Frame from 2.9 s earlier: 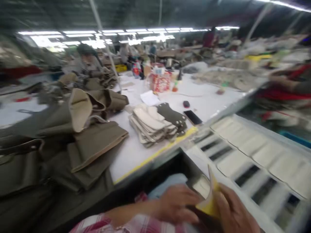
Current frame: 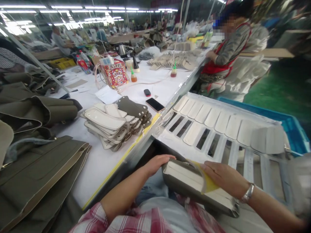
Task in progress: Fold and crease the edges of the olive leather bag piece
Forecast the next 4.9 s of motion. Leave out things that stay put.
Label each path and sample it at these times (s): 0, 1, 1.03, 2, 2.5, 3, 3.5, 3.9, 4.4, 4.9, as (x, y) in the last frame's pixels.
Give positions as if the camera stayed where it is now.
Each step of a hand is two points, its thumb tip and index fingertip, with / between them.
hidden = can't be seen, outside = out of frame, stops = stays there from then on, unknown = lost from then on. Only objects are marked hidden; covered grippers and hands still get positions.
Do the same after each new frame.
yellow plastic scraper tool: (207, 179) (168, 192) (168, 192) (173, 188) (182, 193) (209, 209) outside (288, 218) (258, 188) (262, 197)
olive leather bag body with cream bottom: (198, 186) (198, 186) (198, 187) (206, 185) (209, 192) (197, 183) (198, 186) (199, 186) (201, 185) (192, 180)
left hand: (170, 159)/(176, 158) (158, 153)/(172, 157) (157, 153)/(172, 157) (175, 157)/(176, 157) (186, 163)/(181, 163) (166, 165)/(169, 158) (170, 164)/(172, 157) (180, 165)/(180, 160) (188, 166)/(184, 155) (233, 221)/(236, 188)
right hand: (202, 164)/(205, 174) (167, 185)/(167, 187) (167, 184)/(166, 186) (170, 178)/(165, 182) (177, 180)/(175, 187) (206, 203)/(197, 196) outside (278, 216)/(285, 215) (252, 191)/(252, 187) (243, 219)/(241, 197)

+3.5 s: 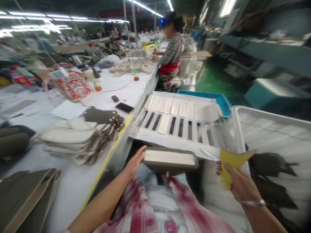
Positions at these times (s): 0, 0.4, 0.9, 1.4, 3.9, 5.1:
yellow plastic scraper tool: (230, 164) (223, 158) (207, 148) (210, 151) stops
olive leather base panel with metal studs: hidden hidden hidden hidden (70, 136) (162, 177)
left hand: (145, 151)/(147, 146) (153, 148)/(154, 145) (158, 147)/(156, 140) (195, 172)/(193, 149) (81, 128)/(81, 135) (132, 152)/(134, 157)
right hand: (221, 162)/(220, 162) (220, 157)/(223, 155) (206, 149)/(206, 146) (199, 167)/(196, 154) unknown

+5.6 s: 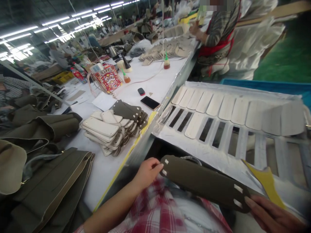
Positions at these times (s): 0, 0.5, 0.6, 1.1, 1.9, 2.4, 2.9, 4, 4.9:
olive leather bag body with cream bottom: hidden hidden hidden (250, 174) (247, 175) (251, 176) (252, 182) (214, 200) hidden
olive leather base panel with metal studs: (203, 183) (203, 180) (195, 177) (208, 180) (201, 180) (203, 180) (203, 181) (204, 182) (193, 173)
left hand: (162, 165)/(160, 170) (168, 163)/(163, 169) (169, 164)/(163, 170) (216, 191)/(214, 167) (238, 213)/(241, 184) (239, 212)/(240, 185) (241, 215)/(240, 184) (191, 177)/(188, 166) (164, 164)/(158, 163)

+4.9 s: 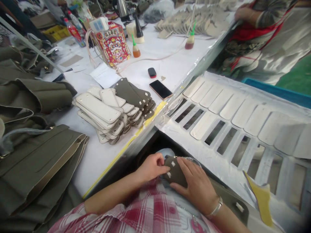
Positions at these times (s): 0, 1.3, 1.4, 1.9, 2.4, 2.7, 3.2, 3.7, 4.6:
olive leather base panel with metal studs: (204, 189) (203, 188) (202, 188) (205, 193) (207, 192) (206, 192) (209, 192) (205, 193) (208, 194)
left hand: (169, 168)/(162, 166) (170, 164)/(161, 164) (171, 164)/(161, 164) (174, 169)/(177, 155) (182, 196)/(189, 167) (177, 196)/(188, 162) (173, 170)/(177, 158) (171, 167)/(176, 159) (185, 195)/(194, 171)
right hand: (173, 183)/(177, 160) (169, 180)/(174, 157) (174, 183)/(179, 158) (194, 198)/(198, 172) (197, 200)/(201, 175) (195, 198)/(199, 174) (178, 182)/(182, 163) (169, 181)/(178, 161) (213, 212)/(215, 184)

